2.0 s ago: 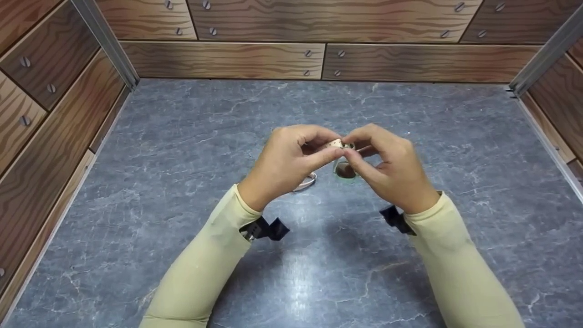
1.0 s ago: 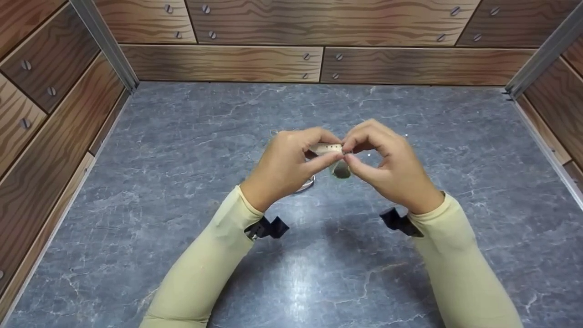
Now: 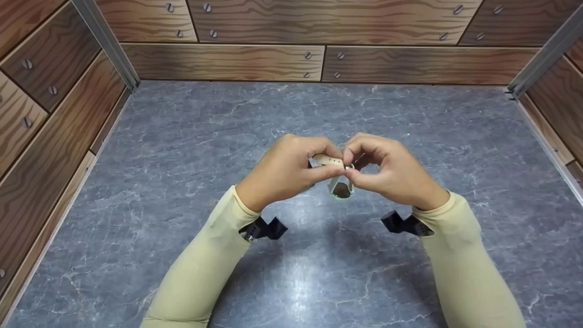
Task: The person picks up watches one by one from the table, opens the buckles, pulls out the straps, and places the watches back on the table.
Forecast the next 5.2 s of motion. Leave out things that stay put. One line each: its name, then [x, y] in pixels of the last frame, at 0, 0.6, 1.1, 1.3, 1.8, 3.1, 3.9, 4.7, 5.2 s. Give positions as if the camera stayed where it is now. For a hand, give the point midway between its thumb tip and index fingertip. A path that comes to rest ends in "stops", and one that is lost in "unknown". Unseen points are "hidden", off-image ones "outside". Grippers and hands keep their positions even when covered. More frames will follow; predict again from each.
mint green watch: [341, 182] [340, 179] [345, 182] [345, 179] [345, 170] [344, 175] [348, 168] [338, 159] [336, 153]
left hand: [352, 172] [351, 173] [351, 170] [352, 165] [347, 156] [349, 158] [347, 167] [333, 136] [329, 134]
right hand: [351, 175] [354, 177] [352, 173] [353, 169] [354, 160] [358, 161] [373, 146] [373, 131] [375, 140]

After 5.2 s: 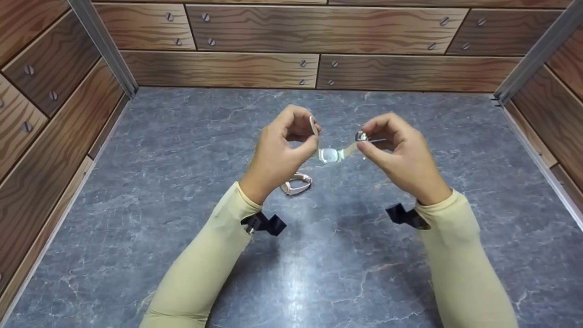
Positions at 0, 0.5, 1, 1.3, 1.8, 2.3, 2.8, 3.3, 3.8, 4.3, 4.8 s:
mint green watch: [331, 155] [347, 181] [357, 191] [360, 198] stops
pale pink watch: [296, 184] [296, 184] [296, 184] [296, 184] [296, 184] [296, 184] [296, 184] [296, 184] [296, 184] [305, 177] [313, 171]
left hand: [324, 137] [336, 146] [336, 161] [346, 169] [348, 169] [330, 149] [317, 143] [318, 154] [317, 168] [316, 187] [316, 179]
right hand: [367, 143] [365, 149] [366, 162] [367, 168] [368, 172] [374, 160] [361, 161] [352, 169] [350, 173] [349, 177] [349, 177]

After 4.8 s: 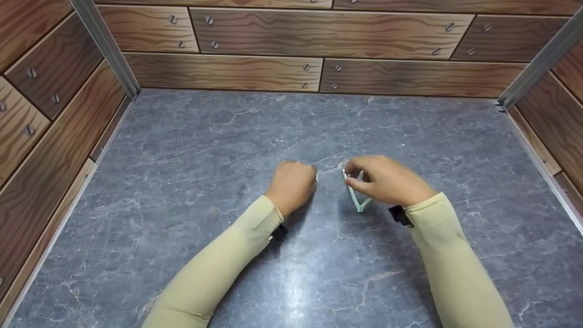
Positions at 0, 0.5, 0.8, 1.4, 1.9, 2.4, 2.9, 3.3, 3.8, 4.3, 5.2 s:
pale pink watch: [316, 179] [326, 162] [342, 151] [353, 165] [354, 173] [353, 172] [342, 175] [344, 175] [343, 175] stops
left hand: [319, 185] [325, 174] [343, 158] [348, 162] [351, 167] [351, 169] stops
right hand: [352, 185] [353, 172] [356, 157] [363, 163] [363, 167] [359, 167] [347, 172] [350, 174] [349, 174] [346, 174] [345, 172]

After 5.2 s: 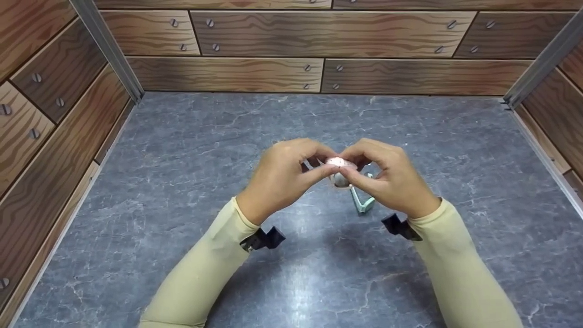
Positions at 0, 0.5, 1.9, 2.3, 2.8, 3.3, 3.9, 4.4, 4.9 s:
left hand: [347, 170] [344, 170] [341, 172] [340, 172] [341, 173] [343, 179] [345, 176] [342, 171] [339, 182]

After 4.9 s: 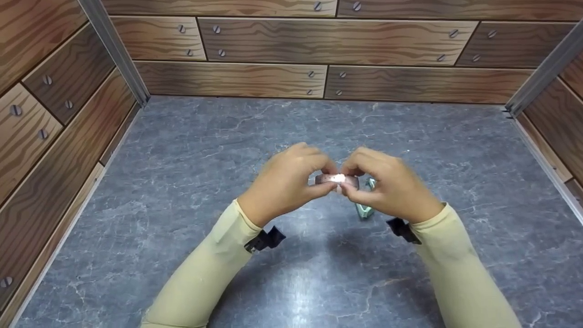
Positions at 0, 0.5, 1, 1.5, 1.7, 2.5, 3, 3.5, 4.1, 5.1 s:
pale pink watch: [338, 180] [344, 183] [345, 181] [346, 181] [343, 178] [336, 180] [339, 179] [340, 173] [339, 177] [336, 167]
left hand: [342, 186] [345, 186] [346, 185] [345, 186] [342, 183] [343, 183] [344, 182] [343, 177] [342, 183] [333, 172]
right hand: [350, 186] [350, 187] [353, 186] [356, 185] [358, 185] [349, 183] [345, 183] [352, 176] [351, 180] [355, 172]

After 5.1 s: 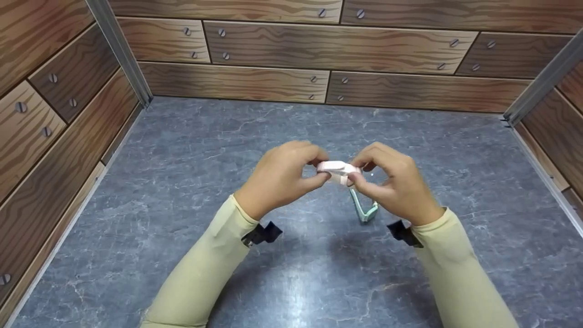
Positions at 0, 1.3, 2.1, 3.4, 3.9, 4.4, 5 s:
pale pink watch: [339, 170] [343, 178] [342, 181] [342, 181] [343, 182] stops
left hand: [335, 175] [344, 179] [349, 181] [350, 184] [347, 181] stops
right hand: [357, 176] [352, 181] stops

